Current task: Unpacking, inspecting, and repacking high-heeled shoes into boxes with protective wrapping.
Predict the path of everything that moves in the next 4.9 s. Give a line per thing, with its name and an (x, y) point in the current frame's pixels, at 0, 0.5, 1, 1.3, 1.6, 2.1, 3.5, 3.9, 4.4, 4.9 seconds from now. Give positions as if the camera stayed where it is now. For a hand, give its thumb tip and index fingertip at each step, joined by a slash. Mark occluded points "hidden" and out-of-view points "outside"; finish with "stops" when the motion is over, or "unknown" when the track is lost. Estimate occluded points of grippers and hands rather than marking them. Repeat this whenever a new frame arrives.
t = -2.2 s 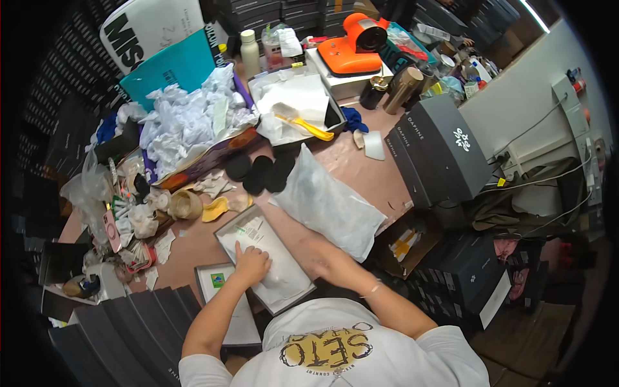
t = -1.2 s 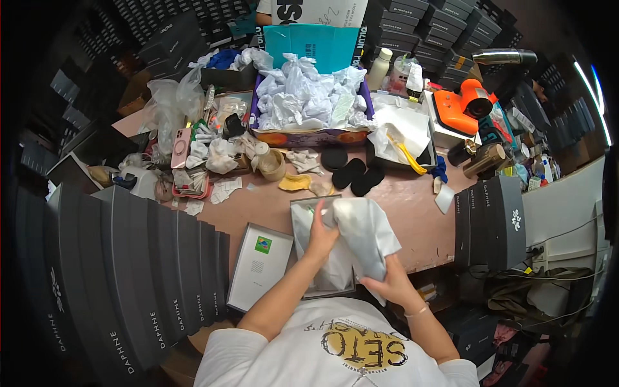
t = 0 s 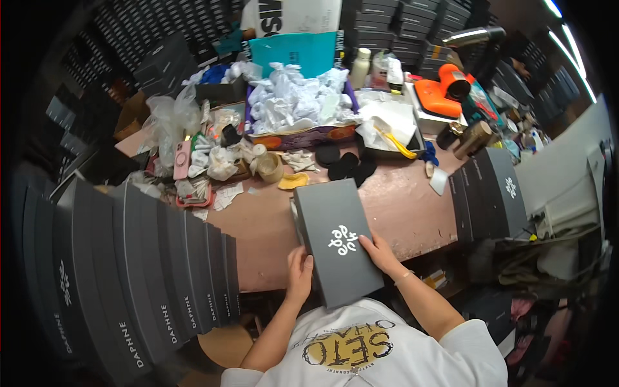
gray shoebox base: (302, 237) (313, 245) (489, 185) (509, 189) stops
gray shoebox lid: (339, 242) (315, 237) (520, 183) (529, 183) stops
gray shoebox base: (106, 281) (106, 281) (106, 281) (106, 281) (106, 281) (220, 369) (349, 235) stops
gray shoebox lid: (66, 281) (66, 281) (66, 281) (66, 281) (66, 281) (125, 287) (284, 256) stops
white paper tags: hidden hidden hidden hidden hidden hidden (332, 211) (337, 212) (329, 232) (334, 233)
left hand: (304, 258)/(301, 250) (298, 247)/(302, 246) (463, 274)/(468, 248) (383, 293)/(377, 273) (335, 337)/(320, 323) (214, 358)/(219, 329) (312, 250)/(307, 239) (328, 220)/(325, 204) (330, 233)/(333, 226) (337, 221)/(344, 223)
right hand: (356, 240)/(355, 229) (336, 251)/(345, 226) (536, 201)/(534, 193) (515, 199)/(515, 175) outside (278, 365)/outside outside (382, 331)/(384, 322) (359, 228)/(359, 218) (355, 235)/(356, 225)

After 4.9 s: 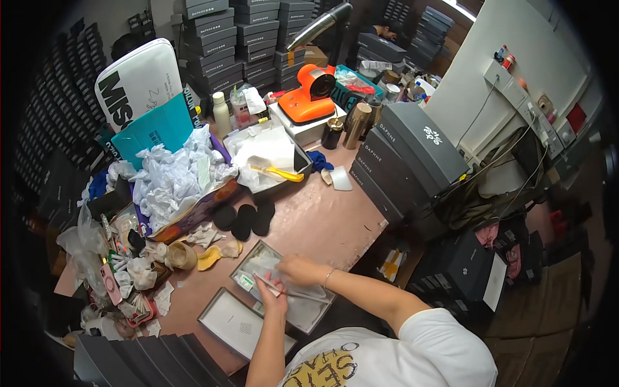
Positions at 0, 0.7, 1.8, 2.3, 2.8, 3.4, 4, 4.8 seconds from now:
black slingback high-heeled shoe: hidden (289, 273) (271, 321) hidden hidden hidden (287, 280) (271, 316)
white fabric shoe bag: (295, 283) (290, 272) (252, 304) (252, 322) (230, 321) (252, 292) (163, 334) (203, 341)
left hand: (262, 273)/(270, 271) (274, 290)/(272, 286) (221, 308)/(238, 291) (223, 313)/(235, 298) (209, 312)/(222, 298) (194, 298)/(198, 286) outside (279, 338)/(273, 313)
right hand: (284, 278)/(280, 268) (297, 258)/(283, 252) (261, 288)/(262, 281) (290, 332)/(278, 322) (273, 352)/(262, 342) (286, 335)/(273, 317) (318, 305)/(303, 278) (277, 324)/(266, 309)

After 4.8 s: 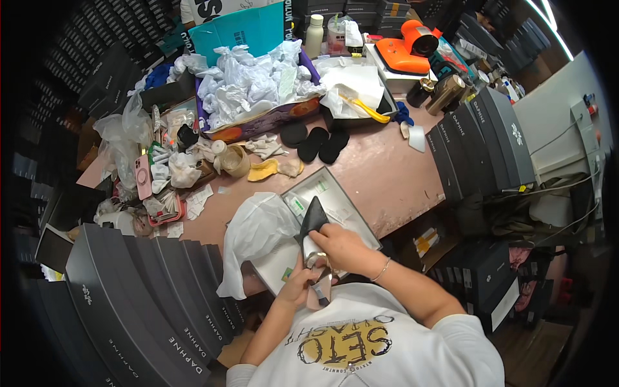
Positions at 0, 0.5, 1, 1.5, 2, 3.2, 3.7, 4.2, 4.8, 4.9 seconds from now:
black slingback high-heeled shoe: (315, 247) (264, 228) (296, 248) (287, 255) (306, 254) (279, 245) (285, 257) (266, 218) (263, 207) (263, 207)
black slingback high-heeled shoe: hidden hidden hidden hidden hidden hidden hidden (320, 220) (292, 239) (295, 236)
white fabric shoe bag: (328, 234) (328, 234) (328, 234) (328, 234) (328, 234) (328, 234) (328, 234) (323, 224) (292, 255) (291, 257)
white tissue paper wad: (311, 245) (322, 195) (326, 197) (326, 197) (326, 197) (279, 242) (281, 243) (267, 212) stops
left hand: (315, 273)/(316, 245) (247, 233)/(277, 236) (264, 245)/(293, 238) (269, 225)/(278, 226) (299, 230)/(305, 229) (293, 263)/(297, 251) (296, 266)/(305, 259) (290, 254)/(281, 239) (267, 267)/(269, 256) (261, 261)/(269, 250)
right hand: (320, 257)/(315, 238) (314, 220)/(312, 200) (272, 258)/(289, 250) (266, 271)/(287, 261) (298, 282)/(304, 267) (294, 251)/(284, 236) (291, 244)/(284, 227) (335, 241)/(337, 220) (291, 246)/(284, 229) (281, 251)/(280, 243)

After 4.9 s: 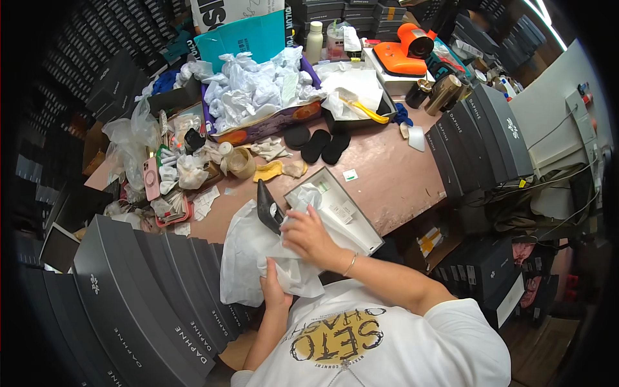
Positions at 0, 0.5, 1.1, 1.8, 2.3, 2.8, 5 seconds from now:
black slingback high-heeled shoe: (300, 232) (300, 208) (318, 235) (356, 219) (381, 167) (341, 251) (305, 260)
white fabric shoe bag: (296, 252) (292, 243) (296, 258) (311, 223) (328, 174) (328, 184) (328, 184)
white tissue paper wad: hidden hidden hidden hidden (390, 184) (346, 238) (318, 202)
left hand: (267, 257)/(275, 247) (255, 246)/(277, 237) (254, 249)/(273, 248) (218, 204)/(237, 200) (345, 216)/(333, 220) (336, 251)/(339, 238) (283, 226)/(293, 227)
right hand: (287, 246)/(286, 239) (351, 183)/(352, 171) (338, 218)/(323, 193) (385, 219)/(376, 208) (408, 187)/(404, 179) (341, 219)/(342, 200) (291, 269)/(300, 262)

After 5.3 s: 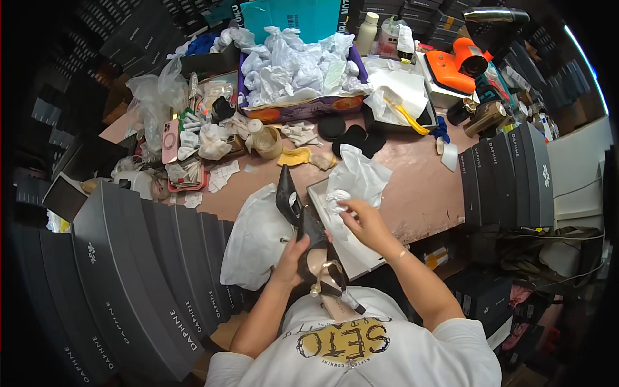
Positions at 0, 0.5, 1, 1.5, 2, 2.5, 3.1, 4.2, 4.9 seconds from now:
black slingback high-heeled shoe: (322, 261) (324, 252) (331, 255) (307, 226) (286, 223) (320, 273) (288, 257) (321, 235) (320, 233)
white tissue paper wad: (338, 200) (336, 235) (334, 245) (306, 203) (274, 194) hidden hidden hidden hidden
left hand: (308, 236)/(321, 228) (327, 266)/(323, 248) (334, 272)/(330, 248) (290, 224)/(317, 222) (271, 215)/(299, 210) (326, 262)/(331, 231) (283, 224)/(316, 200) (315, 238)/(317, 221) (311, 230)/(312, 219)
right hand: (342, 217)/(340, 203) (344, 244)/(336, 225) (337, 264)/(335, 231) (339, 219)/(342, 188) (322, 279)/(318, 249) (330, 246)/(332, 243) (335, 252)/(333, 227) (326, 282)/(335, 260) (351, 256)/(358, 218)

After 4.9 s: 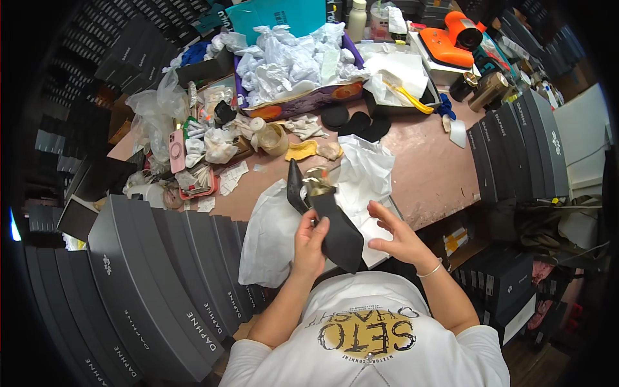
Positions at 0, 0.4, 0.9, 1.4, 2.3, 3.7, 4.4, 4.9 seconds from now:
black slingback high-heeled shoe: (296, 189) (304, 200) (307, 216) (326, 238) (346, 238) (327, 255) (319, 253) (280, 236)
black slingback high-heeled shoe: (334, 223) (403, 221) (380, 212) (363, 234) (356, 183) (356, 183) (356, 183) (364, 211)
black oval sponge pad: (377, 129) (377, 129) (377, 129) (377, 129) (377, 129) (334, 212) (334, 205) (397, 225)
left hand: (325, 220)/(326, 210) (301, 222)/(314, 204) (310, 232)/(306, 224) (318, 247)/(325, 240) (362, 243)/(346, 216) (343, 243)/(342, 222) (324, 243)/(330, 224) (359, 199)/(341, 189)
right hand: (368, 244)/(372, 205) (398, 232)/(399, 215) (381, 227)/(374, 208) (363, 237)/(351, 227) (346, 227)/(353, 233) (359, 226)/(340, 220) (351, 220)/(333, 202) (396, 236)/(392, 219)

